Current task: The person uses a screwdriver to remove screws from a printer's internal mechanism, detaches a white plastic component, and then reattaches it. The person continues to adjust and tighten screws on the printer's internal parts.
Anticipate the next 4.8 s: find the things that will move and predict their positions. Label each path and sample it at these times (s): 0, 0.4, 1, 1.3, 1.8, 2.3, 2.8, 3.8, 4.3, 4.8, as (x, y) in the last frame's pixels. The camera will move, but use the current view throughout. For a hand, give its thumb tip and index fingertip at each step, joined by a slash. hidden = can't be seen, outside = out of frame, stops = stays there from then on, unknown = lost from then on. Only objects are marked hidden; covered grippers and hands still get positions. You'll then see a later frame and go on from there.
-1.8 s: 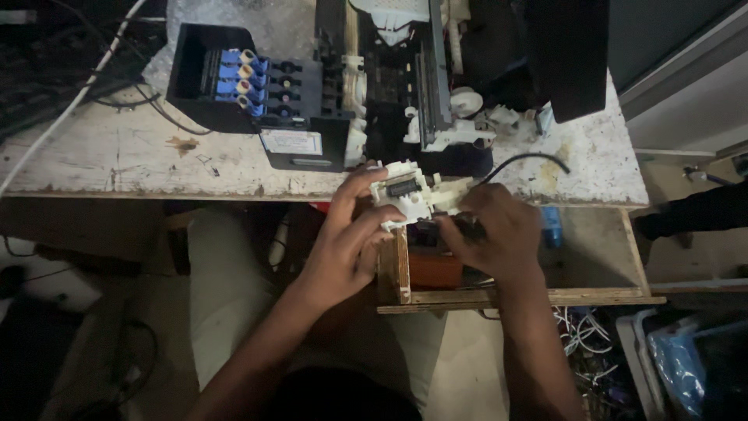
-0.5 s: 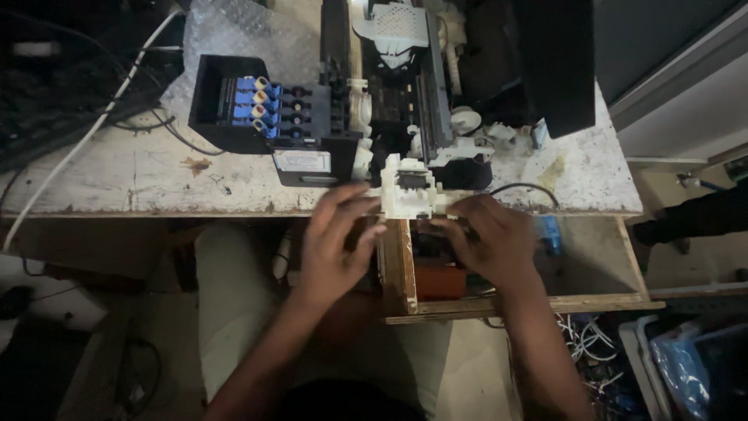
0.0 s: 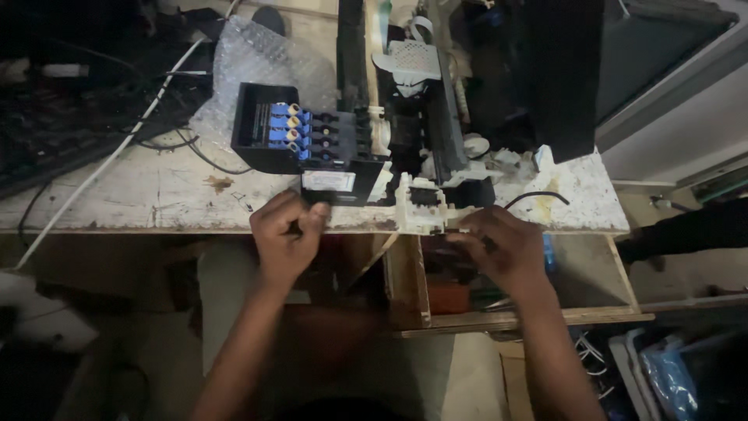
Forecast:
white plastic printer pump assembly with black tube: (423, 208) (419, 204) (414, 197) (411, 191) (414, 194) (414, 193) (415, 188) (413, 188) (414, 186) (415, 183)
left hand: (322, 201)/(300, 226) (330, 205)/(307, 227) (331, 205)/(311, 227) (331, 206)/(311, 229) (331, 205)/(311, 227) (327, 205)/(308, 228) (402, 213)/(395, 201) (398, 215)/(394, 204) (399, 214)/(393, 201) (399, 205)/(390, 199)
right hand: (456, 236)/(461, 224) (457, 223)/(459, 210) (448, 216)/(452, 204) (440, 216)/(445, 205) (447, 216)/(446, 206) (439, 216)/(449, 205) (432, 216)/(462, 222) (412, 218)/(448, 214) (417, 216)/(430, 223) (416, 214)/(430, 227)

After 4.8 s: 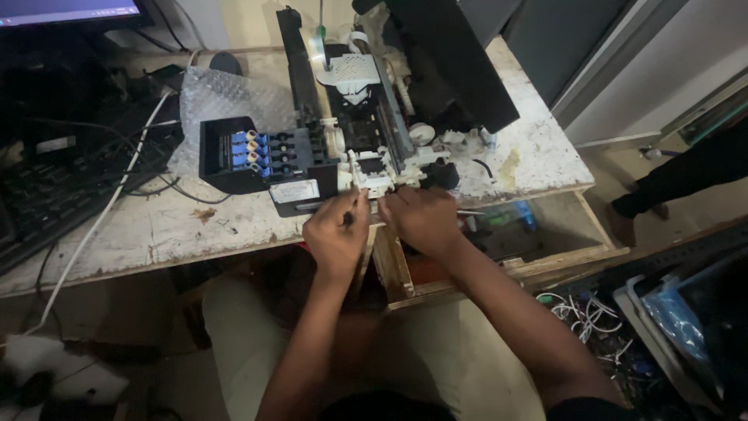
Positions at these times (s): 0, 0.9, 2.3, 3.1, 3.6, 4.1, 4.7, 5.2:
green-handled screwdriver: (491, 216) hidden hidden hidden hidden hidden (469, 178) (387, 159)
left hand: (364, 197)/(355, 193) (359, 200)/(355, 192) (358, 202)/(354, 193) (359, 200)/(353, 198) (359, 202)/(353, 204) (359, 200)/(353, 202) (399, 266)/(379, 271) (403, 340)/(409, 328)
right hand: (384, 203)/(399, 212) (404, 193)/(419, 186) (413, 191)/(419, 185) (415, 189)/(418, 185) (410, 190)/(421, 191) (410, 191)/(428, 191) (446, 195)/(461, 161) (377, 160)/(383, 126)

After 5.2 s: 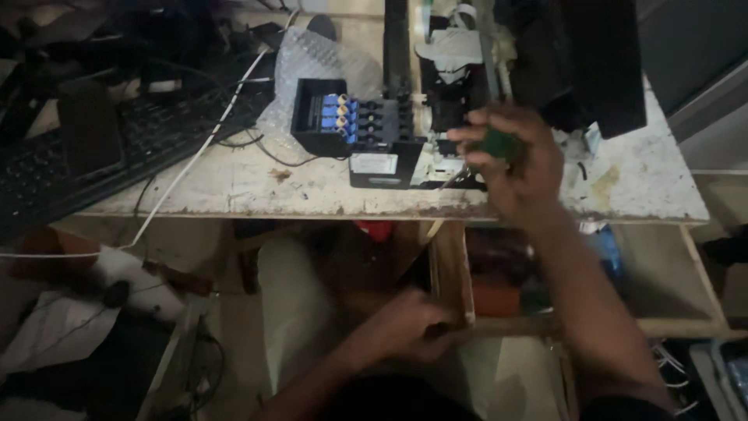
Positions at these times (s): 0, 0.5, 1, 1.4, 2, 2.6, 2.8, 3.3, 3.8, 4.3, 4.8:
green-handled screwdriver: (486, 152) (506, 170) (498, 168) (535, 158) (538, 166) (533, 164) (526, 166) (501, 171) (529, 165) (519, 162) (527, 164)
left hand: (450, 341)/(458, 331) (226, 156)/(222, 147) (241, 144)/(228, 144) (338, 184)/(337, 183) (427, 182)/(432, 167) (427, 183)/(433, 165) (425, 183)/(429, 172) (218, 165)/(220, 152) (235, 156)/(227, 149) (209, 171)/(204, 149) (225, 172)/(224, 165)
right hand: (471, 150)/(489, 114) (519, 156)/(552, 129) (519, 150)/(551, 124) (566, 142)/(607, 121) (568, 160)/(609, 125) (560, 156)/(600, 129) (561, 156)/(602, 125) (517, 160)/(549, 137) (548, 153)/(590, 139) (534, 156)/(576, 140) (540, 156)/(582, 139)

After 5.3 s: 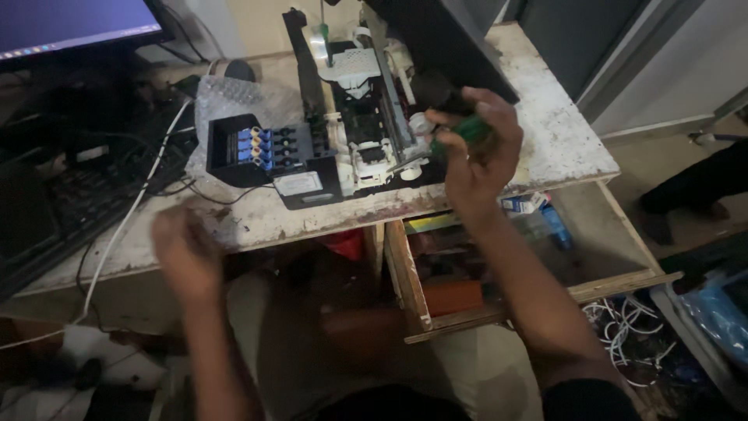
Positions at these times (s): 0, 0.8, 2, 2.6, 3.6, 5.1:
green-handled screwdriver: (442, 144) (416, 158) (377, 186) (404, 146) (394, 146) (369, 128)
left hand: (190, 225)/(193, 207) (368, 209)/(364, 202) (370, 208)/(358, 199) (370, 202)/(356, 180) (365, 198)/(355, 187) (367, 197)/(357, 188)
right hand: (444, 129)/(483, 104) (418, 151)/(449, 127) (369, 190)/(380, 161) (405, 143)/(445, 92) (392, 145)/(422, 95) (367, 115)/(364, 77)

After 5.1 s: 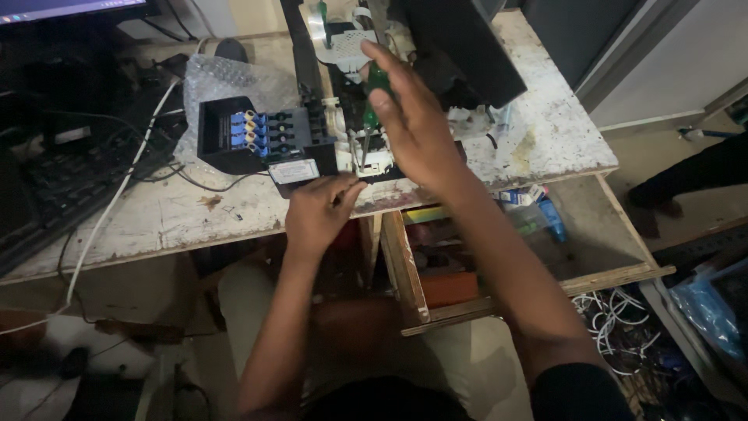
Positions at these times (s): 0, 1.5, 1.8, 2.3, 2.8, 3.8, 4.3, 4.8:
green-handled screwdriver: (372, 115) (357, 116) (362, 119) (367, 118) (370, 139) (382, 126) stops
left hand: (366, 186)/(356, 177) (138, 193)/(140, 178) (134, 203)/(137, 185) (147, 181)/(146, 177) (141, 187)/(128, 190) (205, 190)/(199, 186) (336, 179)/(320, 150) (335, 180)/(334, 160)
right hand: (370, 101)/(368, 59) (363, 103)/(354, 53) (371, 105)/(369, 66) (374, 110)/(376, 69) (366, 132)/(374, 87) (384, 105)/(387, 63) stops

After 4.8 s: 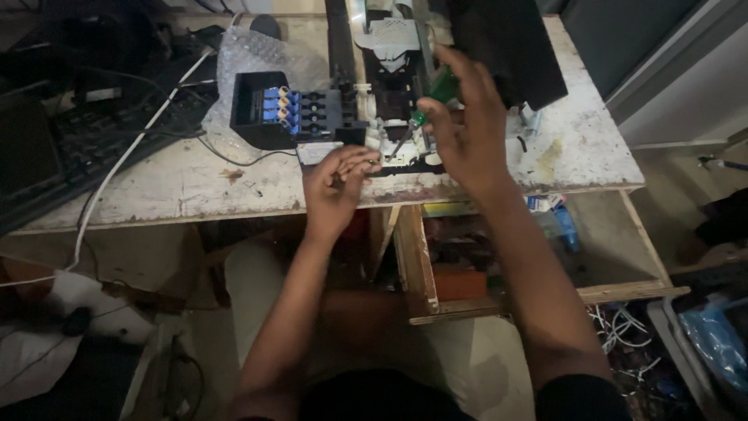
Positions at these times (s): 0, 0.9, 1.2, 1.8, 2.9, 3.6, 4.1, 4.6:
green-handled screwdriver: (421, 116) (421, 113) (419, 114) (414, 110) (433, 118) (437, 118) (435, 115) (464, 99)
left hand: (360, 166)/(362, 146) (358, 163)/(363, 149) (358, 164)/(365, 149) (362, 166)/(366, 150) (364, 167)/(329, 134) (357, 165)/(339, 140) (354, 163)/(346, 144) (363, 160)/(362, 141)
right hand: (422, 98)/(437, 51) (431, 98)/(435, 47) (430, 100)/(435, 49) (417, 102)/(424, 58) (449, 104)/(483, 61) (457, 109)/(495, 63) (452, 103)/(491, 57) (479, 79)/(526, 33)

